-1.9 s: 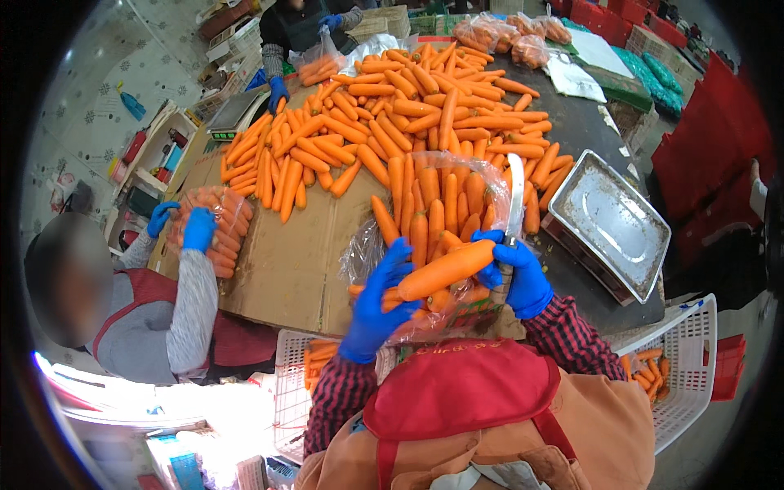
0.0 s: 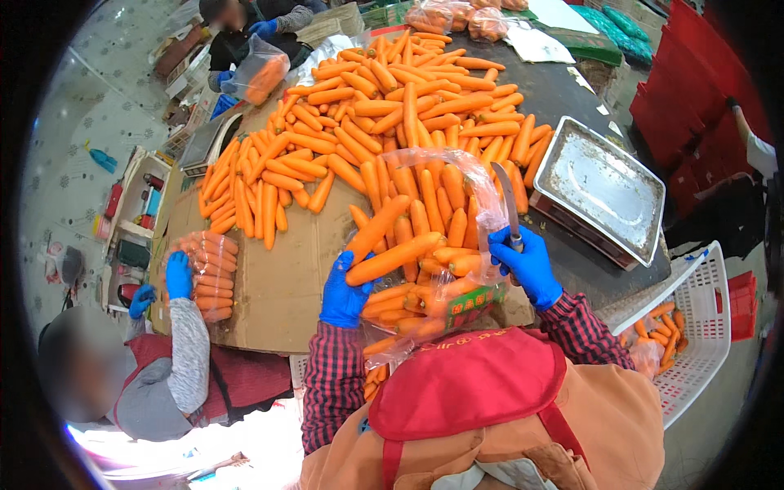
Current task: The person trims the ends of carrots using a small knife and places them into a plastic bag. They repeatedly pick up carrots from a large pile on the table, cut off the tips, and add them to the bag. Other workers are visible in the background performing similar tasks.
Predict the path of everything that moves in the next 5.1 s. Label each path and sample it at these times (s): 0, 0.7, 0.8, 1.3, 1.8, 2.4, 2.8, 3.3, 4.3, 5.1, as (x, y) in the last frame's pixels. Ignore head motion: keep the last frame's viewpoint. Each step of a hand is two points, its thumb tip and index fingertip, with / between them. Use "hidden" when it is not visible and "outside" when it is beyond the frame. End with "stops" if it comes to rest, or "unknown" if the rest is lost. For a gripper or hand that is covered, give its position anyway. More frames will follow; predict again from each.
small curved knife: (511, 214) (525, 214) (523, 216) (516, 219) (505, 223) (474, 193) (481, 193) (458, 232) (495, 225) (465, 225)
pair of carrots: (383, 245) (393, 96) (406, 62) hidden hidden hidden hidden hidden hidden hidden
pair of carrots: hidden hidden hidden (448, 266) (396, 246) (424, 257) (411, 235) (414, 283) (374, 151) hidden
left hand: (345, 251)/(359, 243) (319, 113)/(347, 101) (362, 112)/(381, 100) (444, 272)/(442, 252) (353, 261)/(387, 248) (380, 264)/(430, 252) (401, 248)/(417, 228) (373, 305)/(404, 289) (336, 142)/(352, 132) (344, 298)/(344, 294)
right hand: (494, 247)/(493, 240) (504, 248)/(504, 240) (506, 248)/(505, 240) (502, 249)/(502, 240) (490, 255)/(489, 246) (459, 224)/(452, 214) (470, 229)/(470, 213) (470, 250)/(472, 243) (496, 238)/(498, 233) (470, 244)/(482, 204)

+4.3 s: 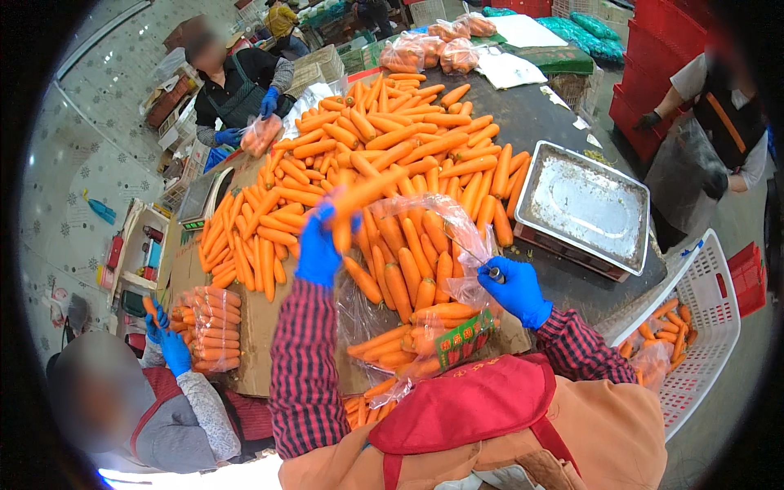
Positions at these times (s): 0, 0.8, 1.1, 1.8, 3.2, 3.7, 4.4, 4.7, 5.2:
small curved knife: (479, 262) (449, 267) (432, 295) (563, 254) (571, 248) (559, 245) (558, 250) (555, 246) (543, 246)
large clear plastic bag of carrots: (419, 282) (419, 282) (418, 286) (457, 293) (445, 278) stops
long thick carrot: hidden hidden hidden hidden (441, 244) (393, 167) hidden hidden hidden
slender carrot: hidden hidden hidden hidden hidden hidden (472, 276) (397, 303) hidden
left hand: (319, 201)/(334, 188) (346, 343)/(346, 340) (346, 329)/(350, 331) (387, 257)/(388, 235) (437, 276)/(454, 253) (390, 178)/(419, 169) (461, 268)/(471, 253) (378, 285)/(386, 272) (408, 347)/(404, 300)
right hand: (482, 275)/(483, 270) (456, 284)/(464, 245) (460, 303)/(457, 290) (550, 288)/(546, 284) (544, 276)/(545, 264) (537, 274)/(538, 260) (536, 276)/(536, 263) (535, 274)/(534, 262) (526, 274)/(525, 262)

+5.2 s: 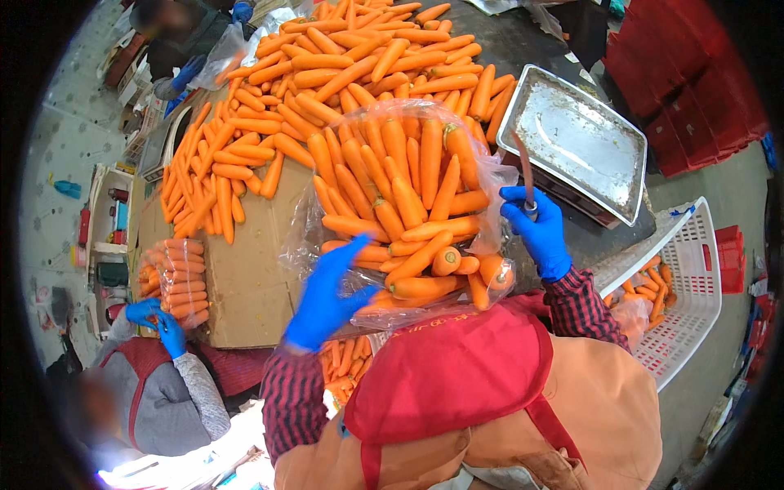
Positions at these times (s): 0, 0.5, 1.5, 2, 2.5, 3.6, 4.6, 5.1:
small curved knife: (528, 178) (509, 208) (517, 178) (510, 176) (508, 182) (418, 172) (455, 247) (478, 216)
bunch of three carrots: hidden (432, 240) (356, 184) (342, 188) (339, 158) hidden hidden hidden
left hand: (372, 290)/(365, 235) (420, 270)/(427, 218) (370, 245)/(349, 170) (334, 212)/(367, 163) (321, 133)/(345, 124) (418, 225)/(404, 197) (314, 320)/(292, 292) (425, 239)/(400, 203)
right hand: (507, 208)/(505, 194) (498, 211)/(499, 198) (499, 207)/(500, 194) (491, 207)/(491, 193) (490, 210)/(489, 195) (419, 216)/(415, 206) (470, 275)/(469, 270) (478, 253)/(476, 247)

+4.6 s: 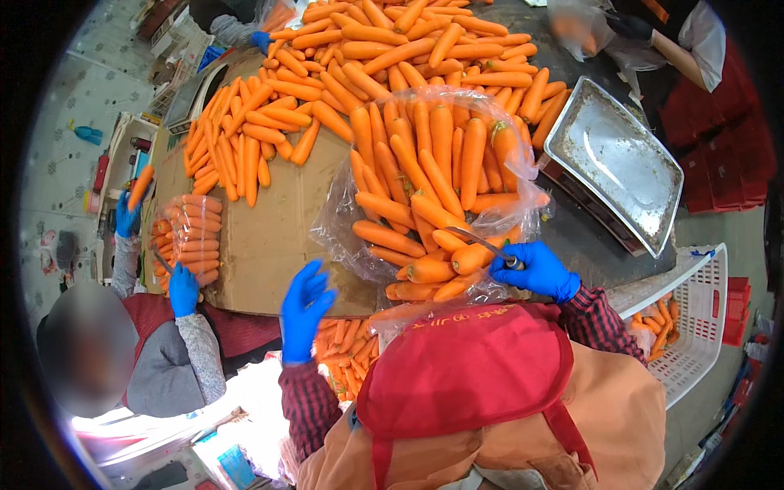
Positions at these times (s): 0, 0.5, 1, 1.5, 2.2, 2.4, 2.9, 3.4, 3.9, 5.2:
small curved knife: (488, 246) (516, 219) (522, 202) (500, 204) (462, 189) (530, 170) (486, 196) (495, 238) (496, 229) (490, 214)
large clear plastic bag of carrots: (435, 202) (443, 192) (448, 189) (456, 195) stops
pair of carrots: hidden (449, 222) (460, 223) (432, 196) (426, 228) (388, 208) (374, 200) (368, 32) (400, 27) hidden
pair of carrots: hidden hidden hidden hidden hidden hidden hidden (414, 169) (421, 163) (395, 189)
left hand: (330, 296)/(312, 263) (457, 232)/(438, 191) (463, 232)/(456, 215) (459, 212)/(451, 174) (446, 241)/(436, 201) (412, 218)/(407, 176) (341, 167)/(379, 151) (329, 22)/(350, 21) (446, 161)/(423, 146) (385, 175)/(393, 169)
right hand: (498, 277)/(496, 272) (509, 256)/(507, 250) (511, 236)/(508, 233) (509, 226)/(510, 213) (499, 206)/(506, 202) (526, 188)/(528, 183) (489, 226)/(487, 215) (496, 265)/(496, 262) (498, 259)/(496, 256) (491, 242)/(492, 232)

